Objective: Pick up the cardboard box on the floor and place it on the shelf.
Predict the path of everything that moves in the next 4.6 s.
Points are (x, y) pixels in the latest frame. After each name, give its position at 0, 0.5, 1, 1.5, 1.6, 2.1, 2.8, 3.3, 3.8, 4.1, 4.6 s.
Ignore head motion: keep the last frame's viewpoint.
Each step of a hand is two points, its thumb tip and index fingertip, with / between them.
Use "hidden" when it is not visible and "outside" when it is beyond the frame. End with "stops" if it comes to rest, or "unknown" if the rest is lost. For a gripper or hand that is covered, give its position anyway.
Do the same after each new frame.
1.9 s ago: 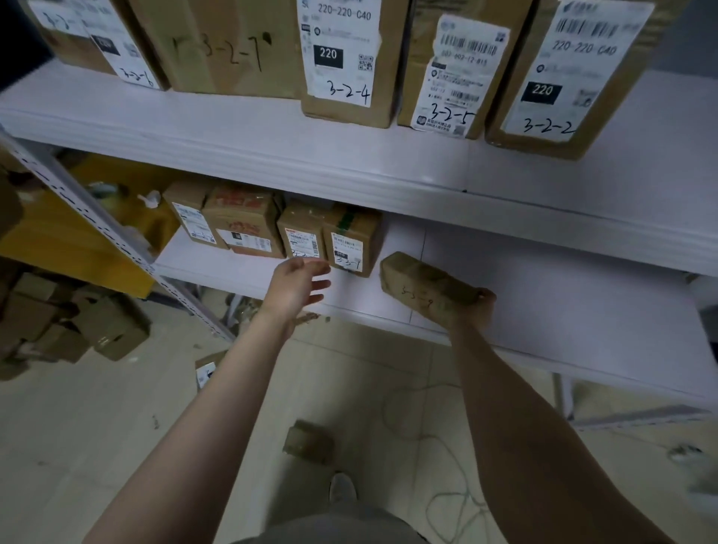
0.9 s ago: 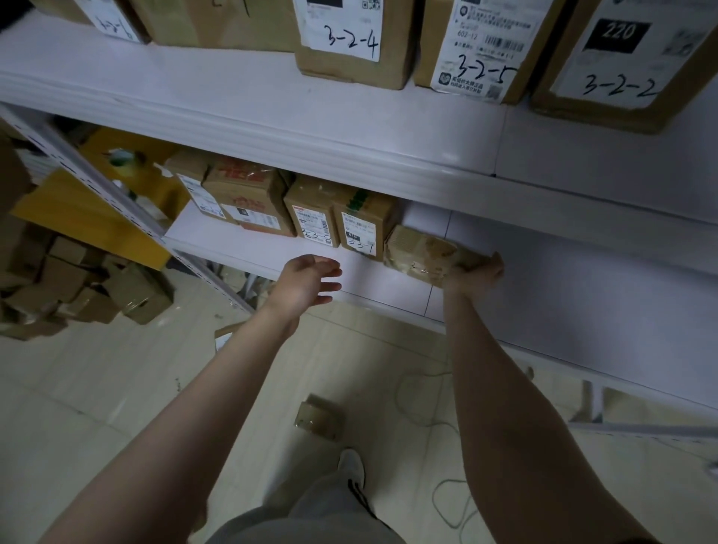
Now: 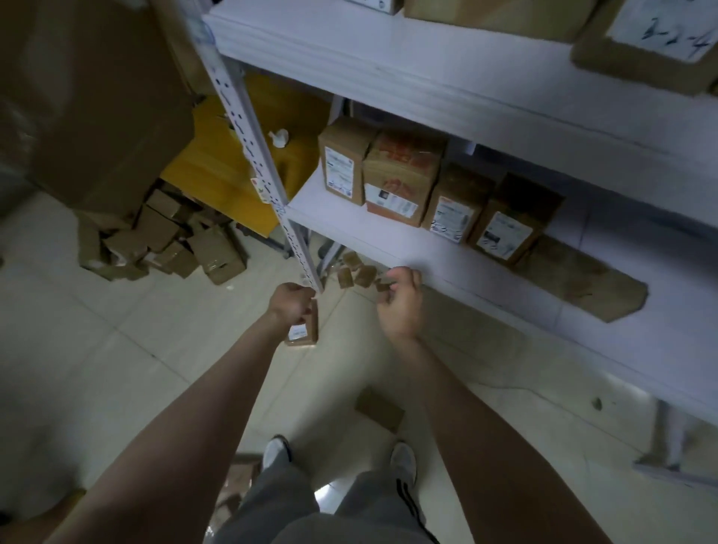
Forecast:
brown box with white label marked 3-3-2: (301, 325) (301, 325) (301, 325) (301, 325) (297, 322) (312, 309) (264, 215) outside hidden hidden hidden
left hand: (312, 294)/(313, 299) (252, 298)/(245, 308) (286, 311)/(265, 314) (307, 328)/(277, 325) (312, 331)/(277, 326) (317, 336)/(290, 310) (226, 253)/(234, 156) unknown
right hand: (388, 298)/(385, 278) (301, 307)/(312, 294) (307, 314)/(314, 306) (312, 322)/(315, 310) (314, 323)/(317, 311) (329, 326)/(339, 314) (289, 262)/(315, 213) unknown

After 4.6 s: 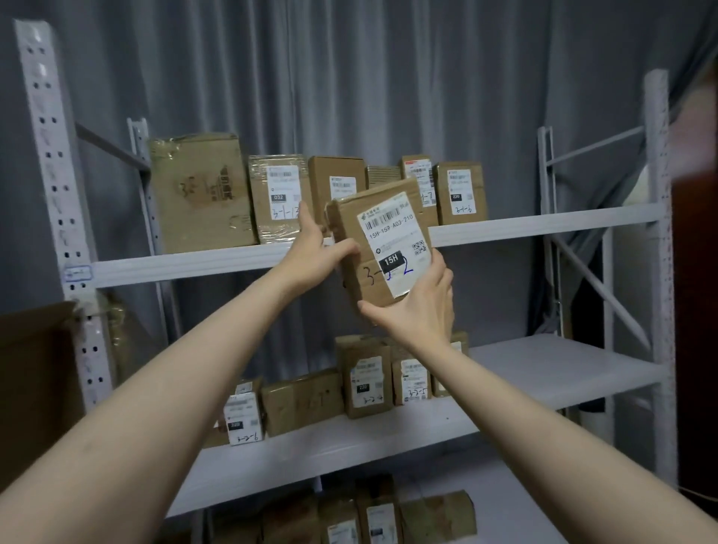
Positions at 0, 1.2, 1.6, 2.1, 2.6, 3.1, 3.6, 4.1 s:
brown box with white label marked 3-3-2: (384, 243) (499, 349) (493, 433) (495, 490) (508, 495) (492, 488) (483, 498) (483, 495)
left hand: (361, 245)/(306, 201) (504, 342)/(474, 311) (482, 431)/(461, 396) (482, 478)/(464, 448) (493, 491)/(465, 468) (443, 498)/(430, 478) (445, 491)/(432, 472) (453, 489)/(439, 469)
right hand: (360, 301)/(432, 248) (527, 347)/(511, 297) (513, 427)/(493, 387) (510, 477)/(499, 447) (527, 476)/(511, 450) (508, 471)/(497, 447) (501, 482)/(488, 454) (507, 479)/(488, 455)

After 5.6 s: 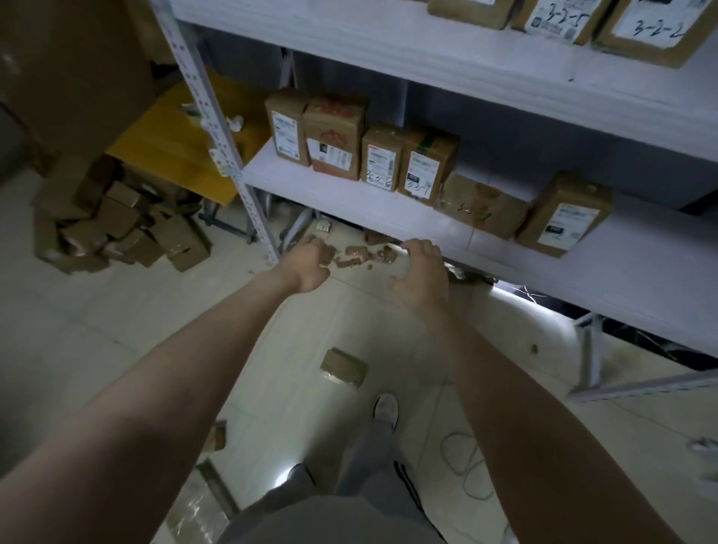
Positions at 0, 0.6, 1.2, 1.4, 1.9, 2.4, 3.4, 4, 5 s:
yellow-taped box marked 3-2-8: (343, 367) (343, 367) (343, 367) (343, 367) (335, 365) (330, 342) (329, 55) hidden hidden
left hand: (324, 270)/(322, 253) (277, 332)/(272, 316) (306, 336)/(300, 330) (313, 335)/(307, 332) (322, 349)/(318, 347) (299, 326)/(300, 337) (258, 39)/(304, 70) unknown
right hand: (389, 278)/(401, 250) (320, 345)/(330, 312) (341, 360)/(355, 334) (343, 356)/(356, 331) (340, 381)/(347, 350) (328, 355)/(345, 345) (343, 40)/(406, 3) unknown

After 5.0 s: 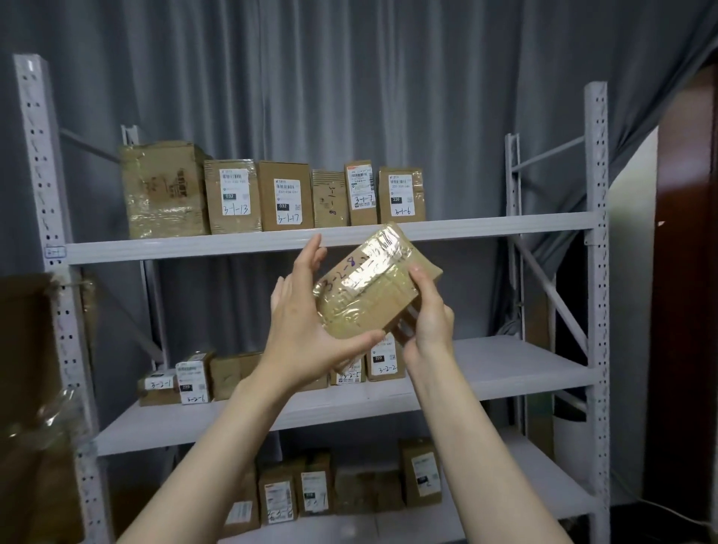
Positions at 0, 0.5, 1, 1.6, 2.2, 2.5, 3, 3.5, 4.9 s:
yellow-taped box marked 3-2-8: (374, 283) (365, 341) (353, 348) (365, 376) (372, 377) (400, 355) (442, 344) (440, 350) (433, 349)
left hand: (386, 329)/(324, 229) (340, 351)/(304, 316) (315, 325)/(262, 309) (337, 344)/(285, 320) (356, 346)/(322, 331) (384, 331)/(359, 325) (428, 328)/(412, 326) (421, 353)/(414, 350) (412, 370)/(407, 364)
right hand: (404, 270)/(399, 282) (422, 302)/(383, 304) (409, 327)/(386, 320) (425, 343)/(400, 350) (410, 342)/(393, 359) (430, 332)/(419, 347) (467, 325)/(463, 339) (463, 341)/(467, 344) (452, 353)/(455, 357)

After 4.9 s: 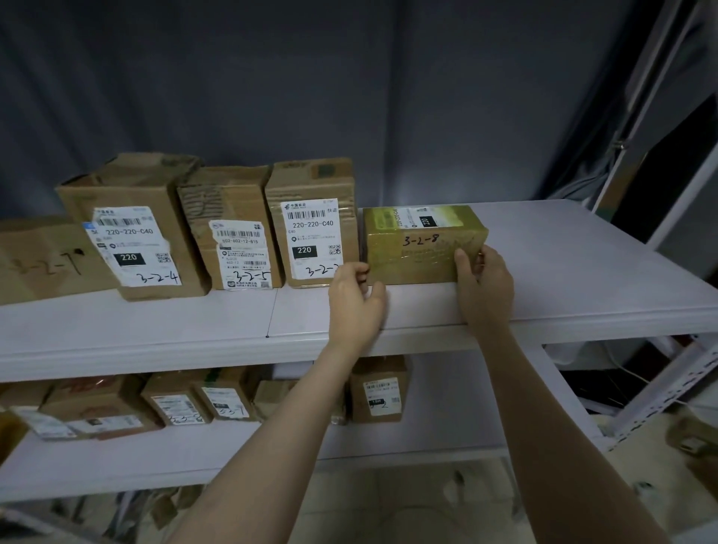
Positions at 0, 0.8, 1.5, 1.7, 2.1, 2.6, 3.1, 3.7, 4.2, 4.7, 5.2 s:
yellow-taped box marked 3-2-8: (423, 243) (438, 264) hidden hidden hidden hidden hidden hidden hidden hidden hidden
left hand: (373, 280)/(365, 264) (369, 282)/(369, 275) (331, 274)/(343, 284) (278, 284)/(288, 294) outside unknown
right hand: (464, 250)/(468, 255) (447, 262)/(474, 248) (447, 272)/(449, 276) (350, 296)/(350, 297) (87, 444)/(81, 451) unknown

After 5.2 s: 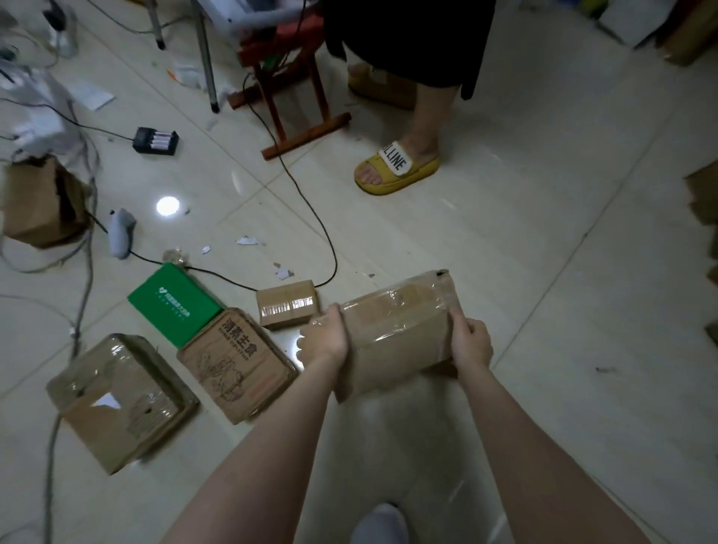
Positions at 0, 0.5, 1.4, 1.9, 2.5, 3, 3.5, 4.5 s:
large taped cardboard box marked 3-3-4: (395, 333) outside hidden hidden hidden hidden hidden hidden
left hand: (330, 299)/(320, 324) outside/(594, 221) unknown

